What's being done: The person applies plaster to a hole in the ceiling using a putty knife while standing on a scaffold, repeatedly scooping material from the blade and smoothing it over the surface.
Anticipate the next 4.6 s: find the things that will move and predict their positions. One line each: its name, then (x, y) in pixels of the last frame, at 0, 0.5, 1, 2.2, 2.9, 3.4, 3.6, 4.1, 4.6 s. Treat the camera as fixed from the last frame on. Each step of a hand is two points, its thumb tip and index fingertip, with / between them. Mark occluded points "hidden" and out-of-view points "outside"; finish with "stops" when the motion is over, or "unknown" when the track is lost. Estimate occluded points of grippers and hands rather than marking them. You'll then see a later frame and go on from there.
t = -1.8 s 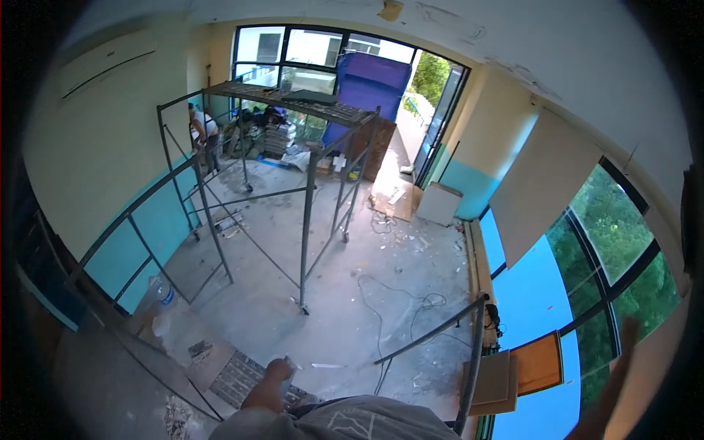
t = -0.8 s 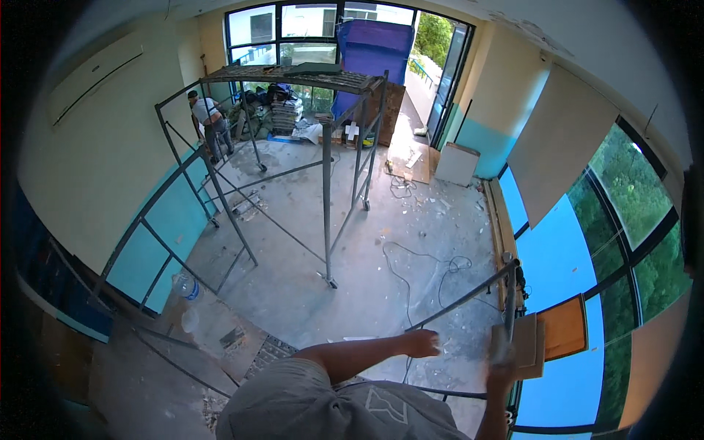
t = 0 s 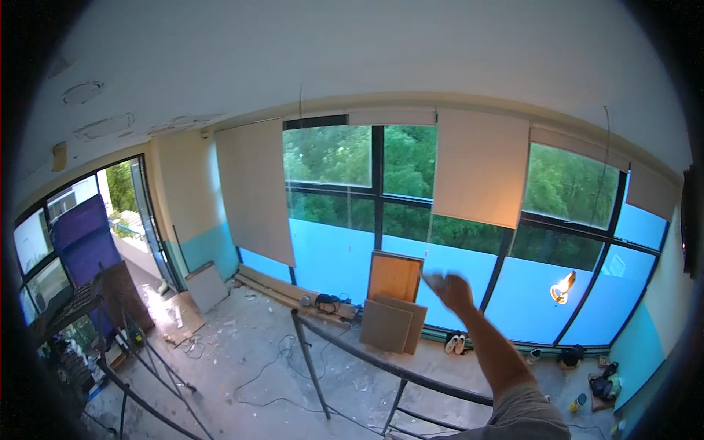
metal putty knife: (433, 280) outside outside outside outside outside outside outside (423, 15)
right hand: (438, 287)/(445, 282) (467, 5)/(475, 0) outside outside outside outside outside outside (434, 19)/(437, 16)

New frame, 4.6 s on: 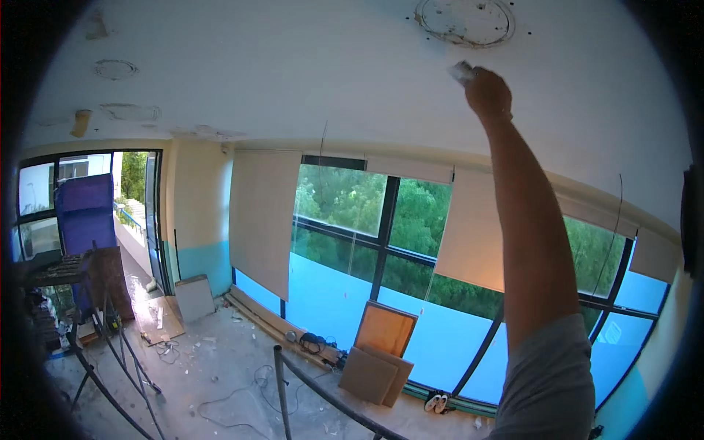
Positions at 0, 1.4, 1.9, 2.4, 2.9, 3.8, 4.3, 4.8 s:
metal putty knife: (463, 74) (465, 33) (470, 31) (460, 26) (473, 32) (467, 38) (403, 209) (342, 401)
left hand: outside outside outside outside outside outside (302, 412)/(301, 410) (345, 414)/(347, 402)
right hand: (473, 80)/(476, 77) (478, 28)/(480, 28) (485, 25)/(486, 25) (480, 31)/(479, 25) (486, 34)/(488, 30) (477, 48)/(485, 42) (412, 226)/(412, 212) (339, 408)/(335, 399)

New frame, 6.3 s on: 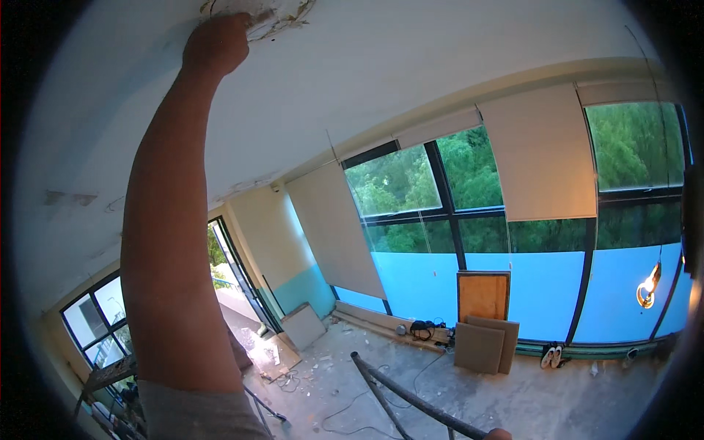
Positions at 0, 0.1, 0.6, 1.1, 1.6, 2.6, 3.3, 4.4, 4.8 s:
metal putty knife: (260, 18) (247, 9) (254, 15) (341, 71) (266, 15) (270, 23) (285, 78) (257, 23) (260, 26)
left hand: (232, 33)/(237, 23) (230, 30)/(234, 21) (243, 31)/(245, 26) (329, 79)/(327, 78) (250, 27)/(251, 13) (248, 32)/(251, 24) (278, 89)/(272, 88) (240, 35)/(243, 23) (240, 33)/(246, 21)

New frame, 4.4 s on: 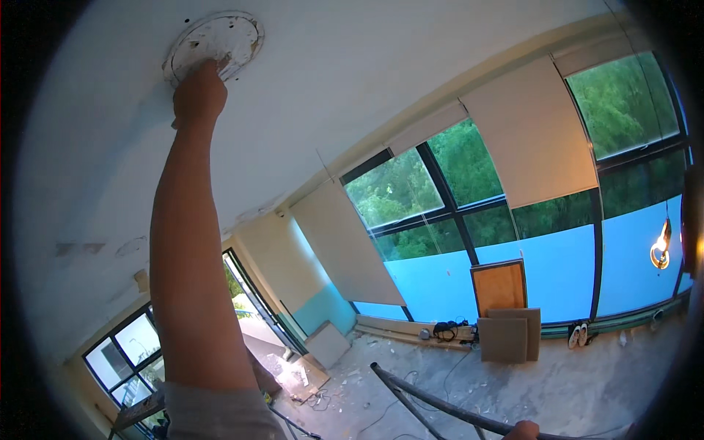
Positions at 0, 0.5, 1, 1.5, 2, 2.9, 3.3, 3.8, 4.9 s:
metal putty knife: (221, 64) (224, 66) (227, 59) (223, 62) (223, 62) (223, 62) (219, 73) (227, 84) (386, 376)
left hand: (208, 79)/(209, 66) (207, 77)/(211, 64) (211, 70)/(212, 63) (211, 75)/(212, 67) (212, 77)/(212, 74) (211, 74)/(210, 74) (205, 87)/(206, 78) (208, 92)/(211, 87) (387, 379)/(380, 376)

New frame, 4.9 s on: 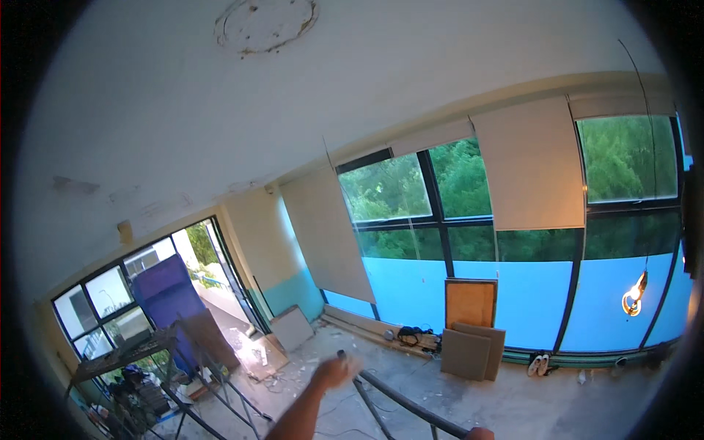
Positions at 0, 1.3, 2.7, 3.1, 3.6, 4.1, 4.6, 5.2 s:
metal putty knife: (352, 364) hidden hidden hidden hidden (260, 221) (272, 29) (298, 11)
right hand: outside/(470, 439) (306, 37)/(317, 37) (329, 31)/(339, 26) (377, 31)/(388, 25) (361, 32)/(377, 28) (419, 265)/(432, 266) outside outside

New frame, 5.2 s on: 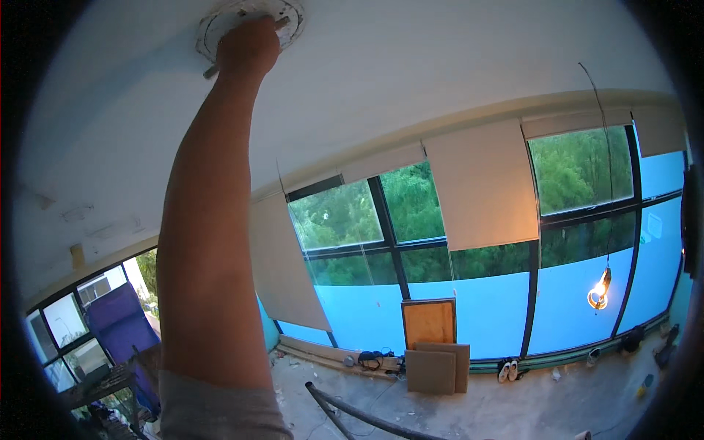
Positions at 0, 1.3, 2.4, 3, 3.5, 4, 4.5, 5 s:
metal putty knife: (278, 24) (285, 104) (265, 96) (254, 45) (271, 28) (264, 30) (268, 6) (267, 81)
left hand: (266, 37)/(267, 20) (279, 109)/(276, 106) (259, 94)/(254, 94) (244, 52)/(246, 37) (253, 37)/(255, 29) (258, 41)/(254, 32) (255, 19)/(256, 8) (278, 88)/(266, 84)

